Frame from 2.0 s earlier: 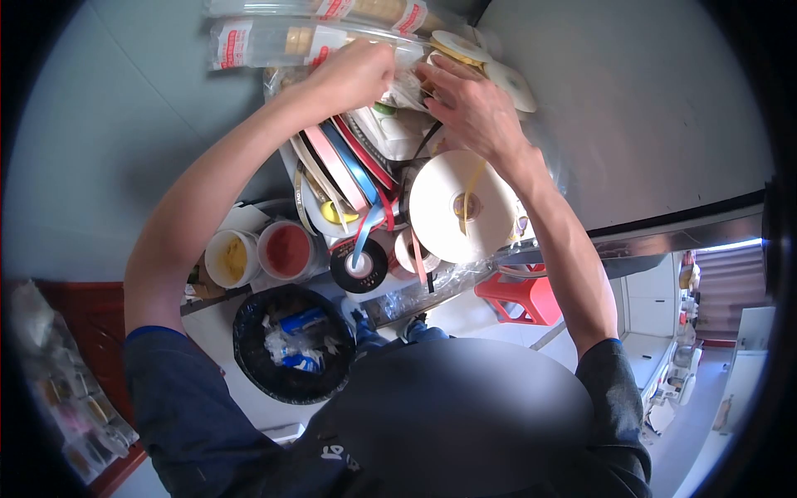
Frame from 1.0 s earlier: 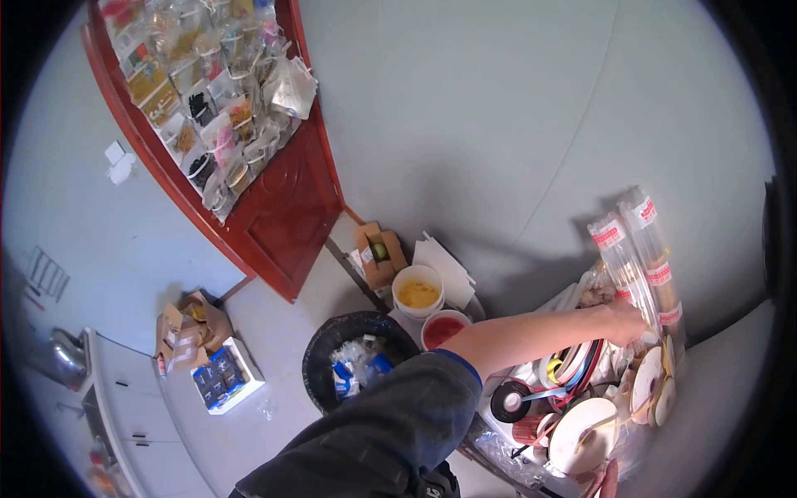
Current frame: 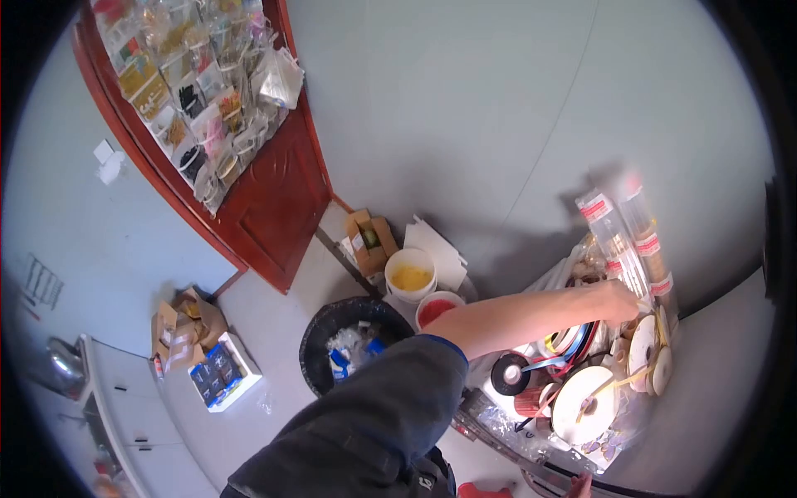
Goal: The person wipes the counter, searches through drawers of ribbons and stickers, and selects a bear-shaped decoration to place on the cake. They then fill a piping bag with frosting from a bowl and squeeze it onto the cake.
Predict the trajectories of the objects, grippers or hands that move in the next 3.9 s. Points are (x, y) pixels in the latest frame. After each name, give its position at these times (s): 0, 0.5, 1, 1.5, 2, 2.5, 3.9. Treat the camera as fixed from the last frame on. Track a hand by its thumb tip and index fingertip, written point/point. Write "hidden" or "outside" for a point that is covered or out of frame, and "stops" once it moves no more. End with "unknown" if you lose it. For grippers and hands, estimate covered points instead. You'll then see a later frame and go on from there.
bag of cartoon decoration sheets: (280, 78) (280, 78) (280, 78) (280, 78) (280, 78) (280, 78) (301, 64)
clear plastic wrapper: (638, 309) (347, 395) (271, 393) hidden hidden hidden hidden
left hand: (609, 320)/(613, 317) (340, 391)/(342, 381) outside (189, 389)/(192, 388) (179, 338)/(182, 337) (229, 223)/(232, 224) (292, 63)/(292, 57)
right hand: (575, 484)/(586, 477) (471, 490)/(470, 482) (341, 463)/(336, 455) (185, 333)/(188, 330) (199, 228)/(205, 230) (304, 86)/(306, 96) (312, 75)/(318, 70)

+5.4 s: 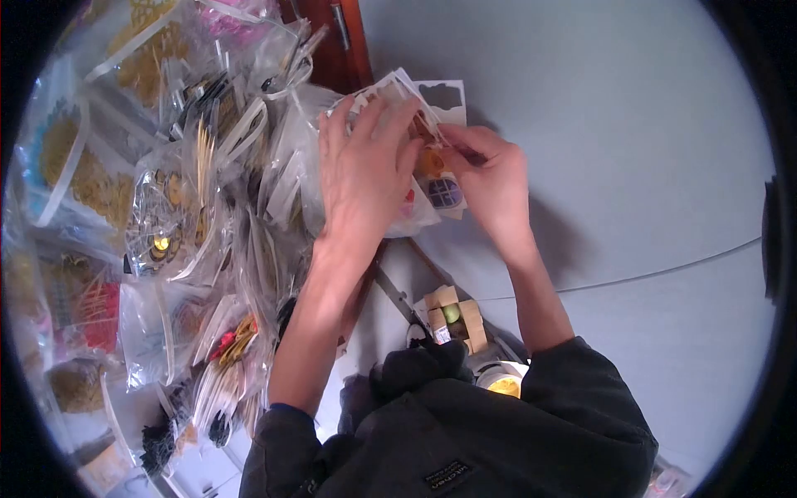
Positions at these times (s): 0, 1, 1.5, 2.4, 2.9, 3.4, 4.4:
thin white stick: hidden hidden hidden hidden hidden (427, 194) (405, 236)
left hand: (410, 141)/(410, 108) (362, 156)/(400, 117) (353, 150)/(362, 144) (381, 145)/(388, 132) (401, 132)/(396, 104) (370, 149)/(377, 132) (406, 164)/(387, 131)
right hand: (456, 147)/(446, 127) (443, 135)/(439, 117) (445, 129)/(442, 117) (438, 136)/(431, 115) (432, 139)/(423, 123) (427, 137)/(419, 123) (421, 136)/(415, 128)

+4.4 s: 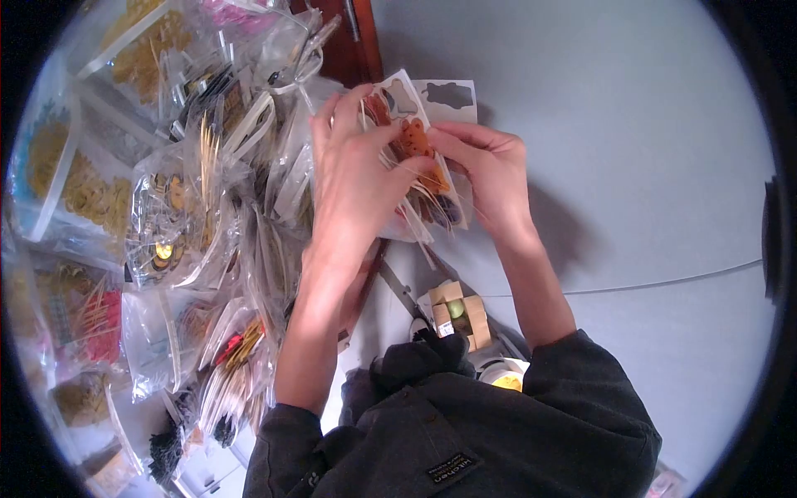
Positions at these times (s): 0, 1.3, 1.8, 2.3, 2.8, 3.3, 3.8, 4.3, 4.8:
orange bear-shaped decoration: (415, 138) (427, 131) (438, 130) (420, 129) (525, 156) (433, 216) (384, 241) (446, 216) (472, 199)
bag of cartoon decoration sheets: (408, 152) (408, 147) (414, 143) (401, 140) (416, 148) (358, 155) (329, 168) (337, 176) (365, 168)
thin white stick: (420, 239) (423, 214) (430, 233) (436, 234) (440, 223) (370, 250) (299, 235) (313, 250) (365, 246)
left hand: (422, 164)/(403, 129) (414, 151)/(408, 137) (423, 153)/(423, 132) (426, 159)/(425, 135) (419, 163)/(417, 138) (383, 168)/(370, 140) (322, 177)/(308, 144) (334, 165)/(316, 138) (381, 162)/(361, 132)
right hand: (438, 135)/(430, 126) (437, 139)/(436, 109) (445, 130)/(439, 101) (457, 131)/(443, 99) (518, 160)/(513, 152) (417, 228)/(410, 213) (376, 251)/(364, 231) (431, 231)/(432, 209) (469, 210)/(468, 188)

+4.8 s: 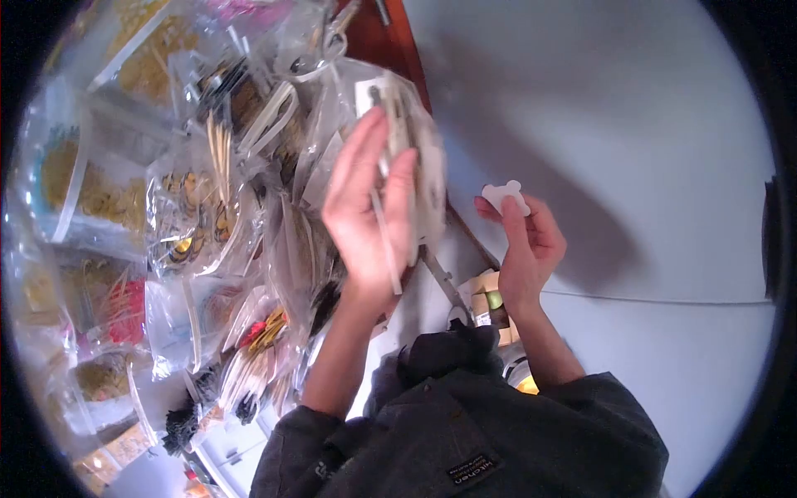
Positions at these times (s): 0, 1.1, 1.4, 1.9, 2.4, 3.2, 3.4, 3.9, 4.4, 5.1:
orange bear-shaped decoration: (504, 197) hidden hidden hidden (462, 380) (210, 490) (208, 489) outside outside outside
bag of cartoon decoration sheets: (398, 156) (460, 119) (455, 125) (459, 133) (437, 128) (437, 128) (437, 128) hidden hidden hidden
thin white stick: (386, 243) hidden hidden hidden hidden hidden outside hidden hidden hidden
left hand: (405, 154)/(383, 121) (445, 301)/(462, 286) (440, 319)/(455, 306) (435, 343)/(448, 329) (378, 411)/(388, 400) (218, 495)/(211, 487) outside outside outside outside
right hand: (505, 206)/(505, 182) (503, 103)/(501, 95) (504, 110)/(504, 99) (498, 176)/(513, 133) (465, 392)/(493, 357) (209, 493)/(190, 474) (210, 494)/(202, 481) outside outside outside

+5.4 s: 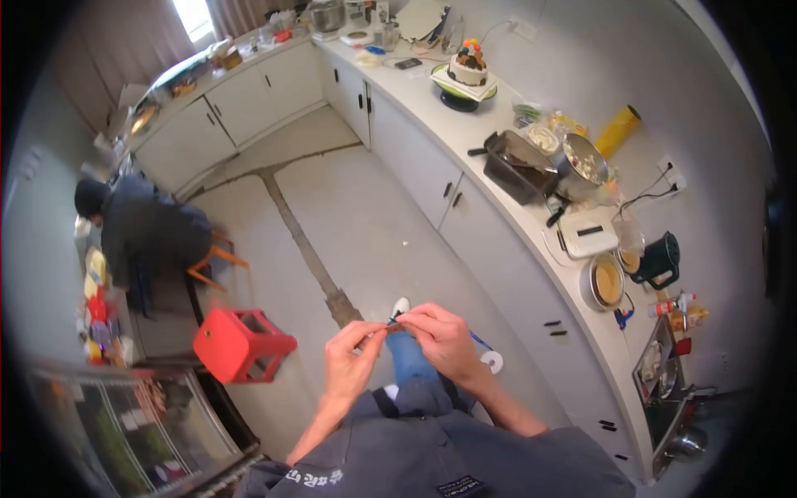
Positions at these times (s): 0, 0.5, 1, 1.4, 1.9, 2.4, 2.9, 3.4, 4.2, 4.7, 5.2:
orange bear-shaped decoration: (394, 327) (397, 113) (406, 51) (402, 45) (398, 41) (390, 66) (386, 80) (398, 84) (419, 62) (458, 50) (460, 50)
left hand: (381, 333)/(381, 326) (385, 120)/(386, 119) (399, 52)/(401, 53) (396, 44)/(397, 46) (392, 39)/(393, 42) (385, 63)/(387, 67) (386, 77)/(386, 80) (397, 80)/(398, 82) (414, 58)/(413, 62) (453, 48)/(453, 50) (455, 48)/(455, 49)
right hand: (410, 323)/(404, 316) (411, 109)/(405, 102) (412, 49)/(413, 49) (410, 46)/(409, 49) (422, 64)/(419, 67) (416, 71)/(414, 73) (402, 68)/(401, 71) (395, 82)/(395, 86) (441, 113)/(440, 116) stops

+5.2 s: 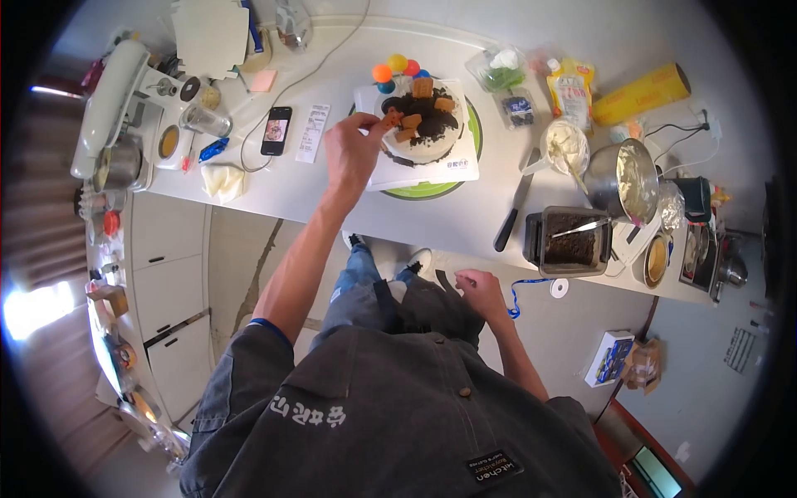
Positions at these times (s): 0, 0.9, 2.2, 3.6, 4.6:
left hand: (380, 124)/(378, 122) (379, 127)/(378, 125) (380, 127)/(379, 123) (374, 132)/(381, 115) (379, 221)/(373, 206)

